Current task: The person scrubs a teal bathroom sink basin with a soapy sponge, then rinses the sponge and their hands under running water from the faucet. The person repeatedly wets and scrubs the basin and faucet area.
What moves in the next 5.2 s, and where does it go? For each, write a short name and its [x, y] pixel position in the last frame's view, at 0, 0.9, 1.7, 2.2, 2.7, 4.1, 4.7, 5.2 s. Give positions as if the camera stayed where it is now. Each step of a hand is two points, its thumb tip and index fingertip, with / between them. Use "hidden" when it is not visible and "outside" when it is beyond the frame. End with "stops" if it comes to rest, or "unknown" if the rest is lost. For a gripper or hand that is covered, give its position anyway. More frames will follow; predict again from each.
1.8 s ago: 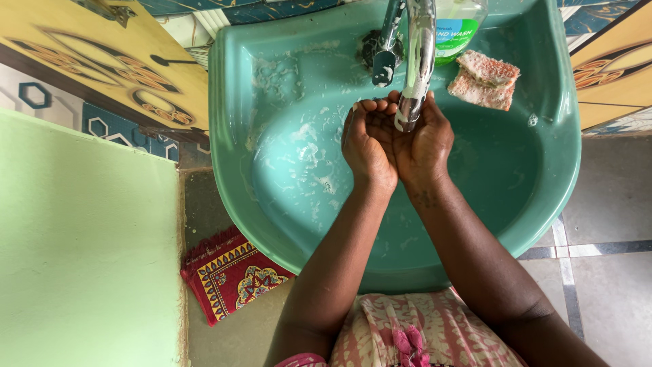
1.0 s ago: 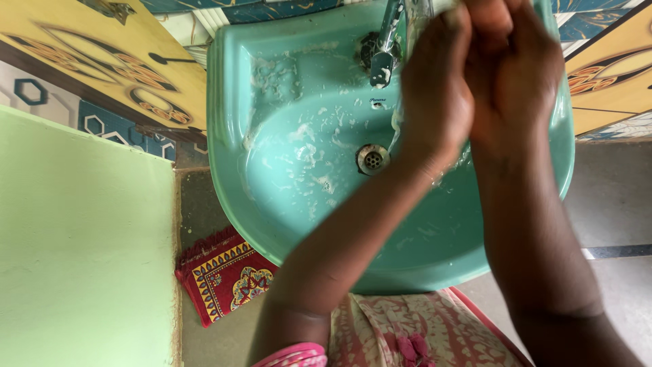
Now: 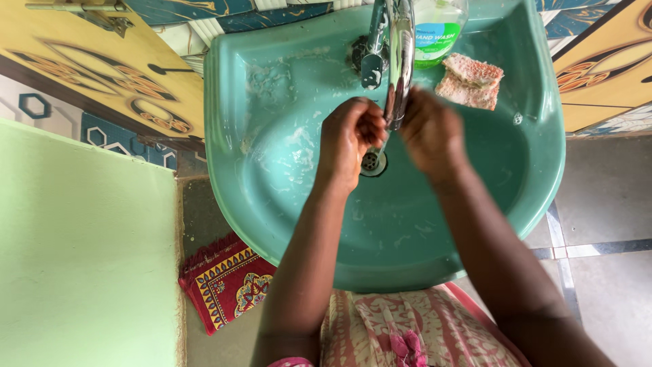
left hand: [362, 102]/[376, 114] [384, 105]/[395, 112] [466, 56]/[489, 80] outside outside [364, 121]/[384, 114] [411, 122]/[432, 113] outside
right hand: [418, 88]/[400, 92] [432, 106]/[418, 109] [513, 70]/[503, 82] unknown

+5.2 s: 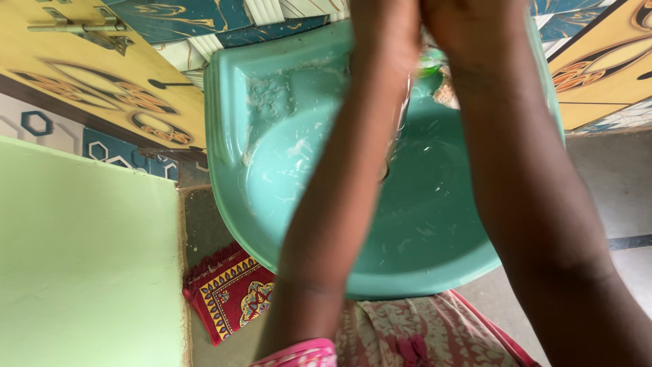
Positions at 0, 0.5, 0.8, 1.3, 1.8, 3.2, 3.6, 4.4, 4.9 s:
left hand: outside [378, 6]/[382, 12] [377, 18]/[381, 22] [351, 112]/[367, 114] [357, 129]/[371, 131] [304, 115]/[317, 107] [319, 49]/[329, 38] [374, 125]/[387, 123] [381, 125]/[389, 129]

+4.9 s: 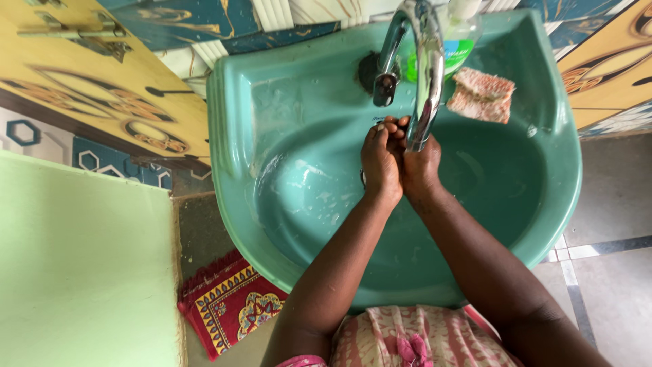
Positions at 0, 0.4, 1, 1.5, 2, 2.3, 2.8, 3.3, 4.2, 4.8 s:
left hand: [383, 126]/[391, 130] [383, 126]/[393, 129] [387, 129]/[402, 130] [400, 142]/[399, 157] [380, 60]/[389, 73] [394, 44]/[396, 54] [370, 82]/[371, 100] [390, 135]/[401, 147] [396, 133]/[402, 139] [386, 139]/[397, 141]
right hand: [410, 122]/[402, 121] [413, 120]/[400, 121] [422, 130]/[410, 126] [441, 87]/[421, 91] [408, 48]/[399, 56] [406, 68]/[398, 79] [408, 134]/[405, 135] [403, 117]/[406, 142] [436, 119]/[420, 118] [412, 135]/[403, 135]

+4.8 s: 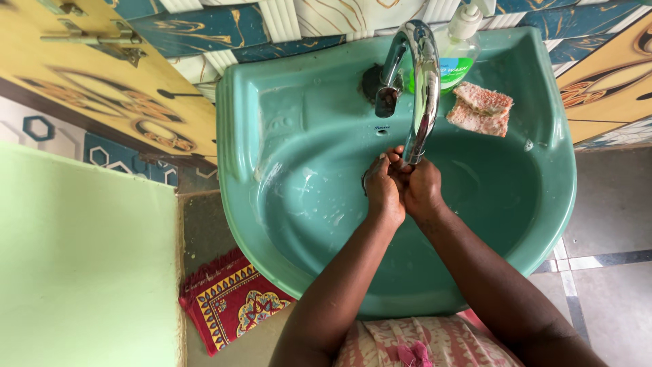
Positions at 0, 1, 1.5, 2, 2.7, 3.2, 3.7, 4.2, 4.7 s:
left hand: [384, 154]/[395, 156] [376, 38]/[393, 44] [374, 60]/[376, 58] [371, 143]/[372, 159] [388, 179]/[375, 178] [396, 169]/[400, 180] [397, 162]/[400, 173] [391, 149]/[399, 158] [398, 154]/[394, 165]
right hand: [410, 151]/[401, 150] [393, 59]/[381, 58] [387, 73]/[385, 67] [379, 173]/[382, 174] [387, 165]/[397, 161] [380, 147]/[382, 156] [418, 136]/[406, 142] [409, 150]/[394, 154] [398, 160]/[394, 168]

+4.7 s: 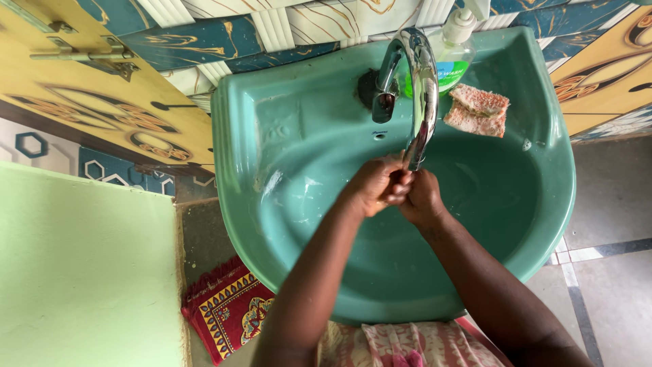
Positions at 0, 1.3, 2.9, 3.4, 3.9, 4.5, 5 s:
left hand: [406, 160]/[403, 171] [366, 139]/[380, 144] [345, 7]/[359, 15] [384, 7]/[392, 15] [378, 42]/[385, 32] [359, 124]/[370, 125] [379, 150]/[387, 150]
right hand: [405, 164]/[401, 171] [403, 157]/[394, 155] outside/[371, 10] outside/[414, 0] [424, 3]/[379, 16] [422, 130]/[406, 127] [410, 147]/[397, 147]

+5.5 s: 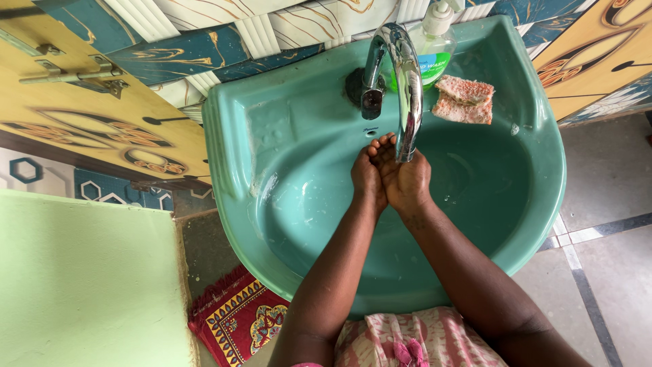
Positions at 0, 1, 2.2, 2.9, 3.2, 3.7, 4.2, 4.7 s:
left hand: [372, 149]/[384, 142] [265, 86]/[279, 73] [374, 150]/[389, 152] [371, 147]/[386, 146] [350, 120]/[366, 117] [297, 116]/[311, 97] [268, 112]/[271, 98] [359, 147]/[373, 143]
right hand: [398, 140]/[390, 141] [316, 75]/[297, 72] [428, 144]/[408, 139] [422, 142]/[402, 138] [402, 113]/[390, 116] [346, 93]/[331, 91] [303, 88]/[291, 85] [411, 138]/[389, 136]

